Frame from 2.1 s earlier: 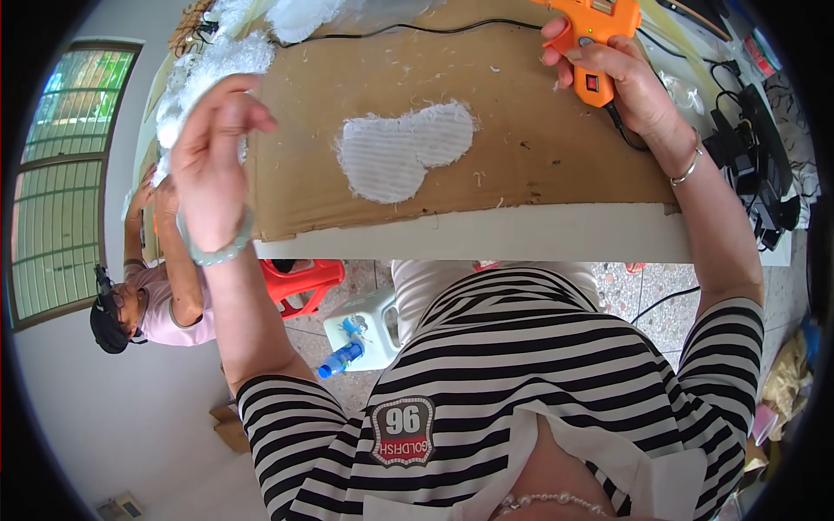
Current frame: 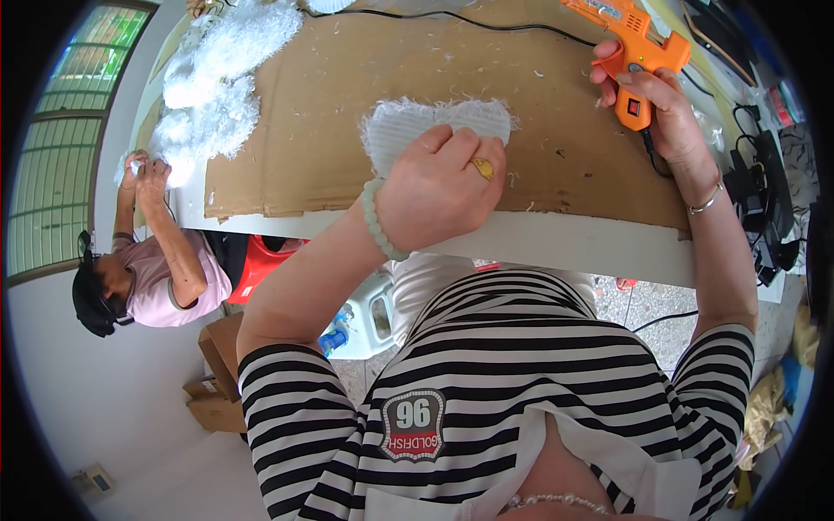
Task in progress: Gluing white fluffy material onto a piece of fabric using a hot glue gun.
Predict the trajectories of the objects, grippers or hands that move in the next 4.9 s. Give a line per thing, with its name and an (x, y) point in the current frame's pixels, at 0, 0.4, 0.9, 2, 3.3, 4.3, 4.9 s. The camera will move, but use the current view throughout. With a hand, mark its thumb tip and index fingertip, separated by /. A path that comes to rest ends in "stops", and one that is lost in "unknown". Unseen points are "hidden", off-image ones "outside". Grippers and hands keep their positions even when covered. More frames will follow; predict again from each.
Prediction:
orange hot glue gun: (636, 49) (641, 53) (644, 66) (574, 64) (594, 62) (568, 63) (566, 65)
left hand: (478, 165)/(489, 148) (471, 170)/(482, 154) (380, 173)/(379, 157) (500, 207)/(505, 156) (375, 223)/(365, 220) (282, 285)/(290, 285) (304, 181)/(305, 155)
right hand: (626, 77)/(594, 52) (628, 80)/(597, 53) (625, 91)/(590, 52) (555, 88)/(518, 67) (580, 122)/(523, 88) (572, 113)/(522, 89) (570, 114)/(523, 91)

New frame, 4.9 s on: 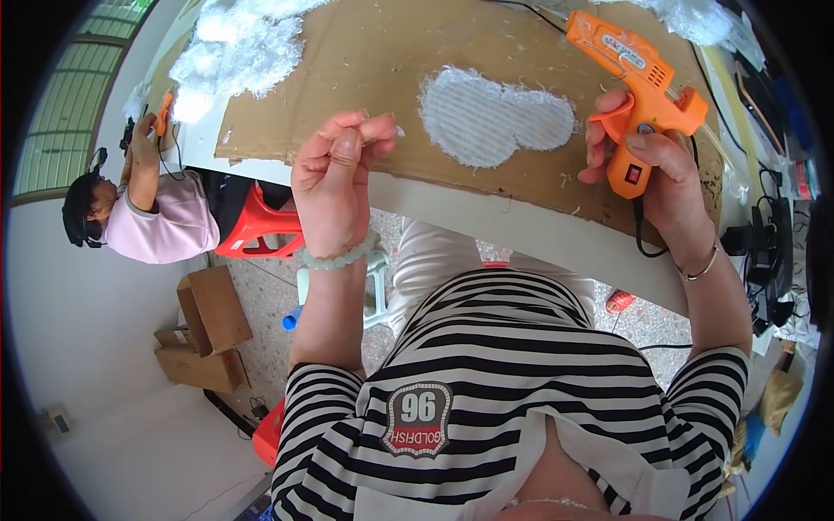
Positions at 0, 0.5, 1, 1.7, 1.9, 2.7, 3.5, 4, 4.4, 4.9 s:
orange hot glue gun: (645, 94) (646, 93) (653, 79) (647, 77) (644, 78) (656, 72) (650, 92) (640, 100) (635, 99) (641, 93)
translucent plastic sheet: hidden hidden outside outside outside (484, 116) (497, 122) stops
left hand: (349, 133)/(357, 106) (327, 44)/outside (470, 29)/(447, 10) (485, 32)/outside outside (435, 42)/(436, 25) (457, 167)/(445, 154) (498, 216)/(493, 178) stops
right hand: (639, 138)/(597, 104) (636, 140)/(599, 104) (641, 122)/(608, 90) (634, 119)/(605, 89) (631, 119)/(603, 90) (648, 123)/(602, 82) (645, 142)/(597, 108) (629, 143)/(586, 113) (625, 140)/(586, 114) (626, 132)/(590, 103)

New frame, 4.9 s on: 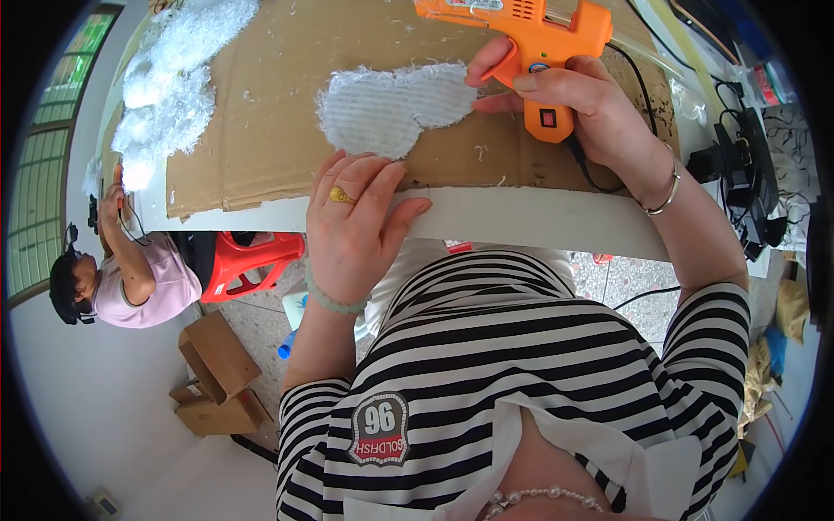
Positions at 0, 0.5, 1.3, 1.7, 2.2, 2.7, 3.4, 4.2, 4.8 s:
orange hot glue gun: (532, 30) (545, 19) (533, 21) (532, 20) (532, 18) outside (505, 41) (557, 69) (571, 86)
left hand: (421, 203)/(401, 167) (426, 180)/(405, 131) (451, 176)/(448, 119) (445, 174)/(448, 119) (446, 171)/(451, 118) (377, 156)/(364, 115) (427, 202)/(402, 149) (390, 184)/(389, 144) (448, 199)/(433, 146)
right hand: (525, 78)/(479, 61) (530, 60)/(485, 40) (521, 59)/(481, 42) (518, 61)/(482, 45) (522, 59)/(484, 44) (555, 62)/(506, 36) (518, 84)/(492, 71) (566, 115)/(537, 90) (574, 139)/(565, 107)

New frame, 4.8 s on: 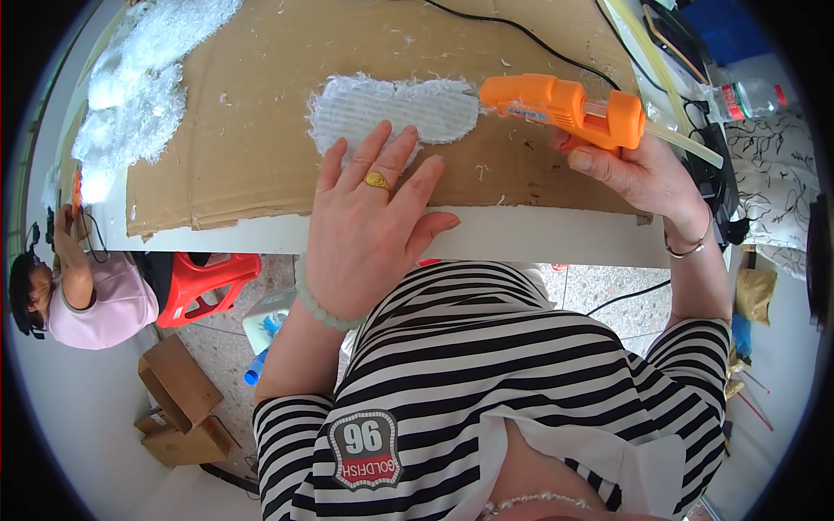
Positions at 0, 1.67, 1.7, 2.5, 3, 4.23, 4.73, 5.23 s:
orange hot glue gun: (567, 109) (502, 91) (501, 91) (450, 67) (452, 64) (409, 74) stops
right hand: (569, 160)/(557, 128) (507, 136)/(518, 113) (505, 135)/(516, 112) (466, 113)/(482, 94) (463, 107)/(469, 82) (429, 112)/(445, 90) (429, 114)/(435, 92) (427, 111)/(437, 89)

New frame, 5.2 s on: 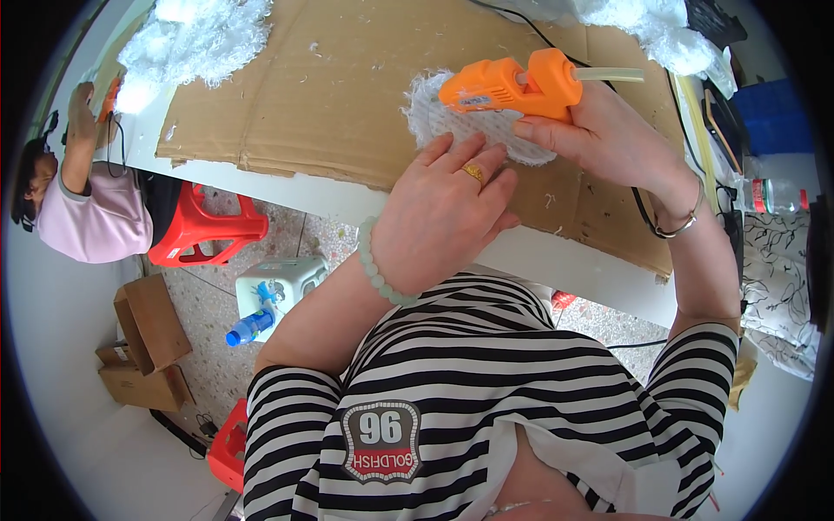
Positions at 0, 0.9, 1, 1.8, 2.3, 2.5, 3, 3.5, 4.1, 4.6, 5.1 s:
orange hot glue gun: (515, 87) (515, 87) (516, 88) (521, 86) (563, 65) (595, 86) (606, 105) (604, 104) (601, 104) (599, 104) (620, 105)
white wing-shaped fabric piece: (468, 124) (468, 124) (468, 124) (468, 124) (468, 124) (468, 124) (468, 124) (454, 128) (466, 133) (480, 134) (491, 133)
left hand: (508, 220)/(510, 176) (509, 218)/(511, 176) (510, 218)/(511, 175) (505, 216)/(507, 178) (504, 215)/(504, 177) (501, 214)/(503, 175) (503, 202)/(503, 171) (451, 67)/(440, 57) (425, 110)/(436, 95) (459, 127)/(476, 104) (483, 119)/(489, 104)
right hand: (522, 130)/(530, 114) (523, 131)/(526, 111) (523, 132)/(525, 111) (520, 124)/(529, 119) (566, 108)/(560, 119) (604, 101)/(572, 127) (605, 109)/(561, 117) (603, 107)/(560, 118) unknown

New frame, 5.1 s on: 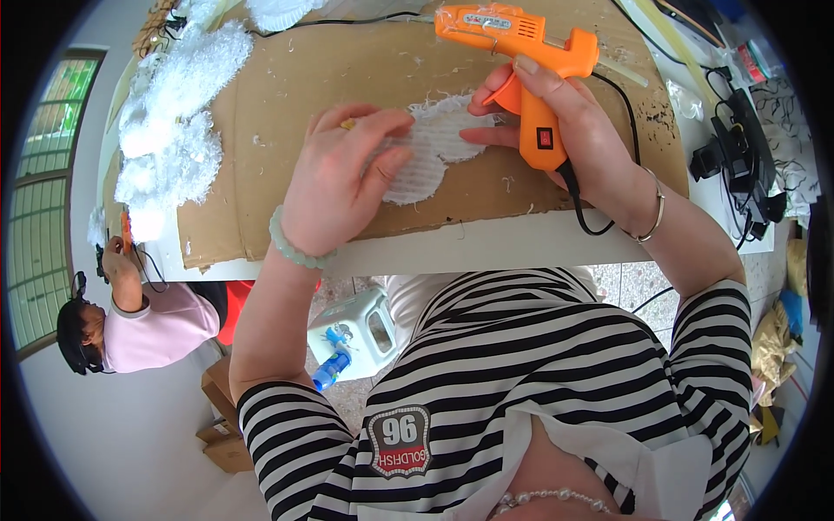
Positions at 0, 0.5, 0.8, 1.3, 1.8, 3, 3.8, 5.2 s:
orange hot glue gun: (525, 49) (525, 51) (536, 43) (550, 34) (517, 39) (608, 48) (571, 108) (576, 120)
white wing-shaped fabric piece: (429, 143) (435, 146) (448, 141) (466, 134) (427, 130) (410, 141) stops
left hand: (402, 143)/(404, 123) (429, 119)/(434, 101) (433, 146)/(444, 120) (457, 138)/(463, 116) (461, 169)/(468, 143) (477, 223)/(476, 183) (485, 221)/(478, 181) (484, 213)/(475, 178)
right hand: (527, 50)/(487, 84) (521, 53)/(487, 87) (529, 45)/(497, 76) (538, 38)/(508, 66) (505, 42)/(473, 61) (608, 72)/(564, 70) (571, 151)/(569, 143) (583, 164)/(586, 152)

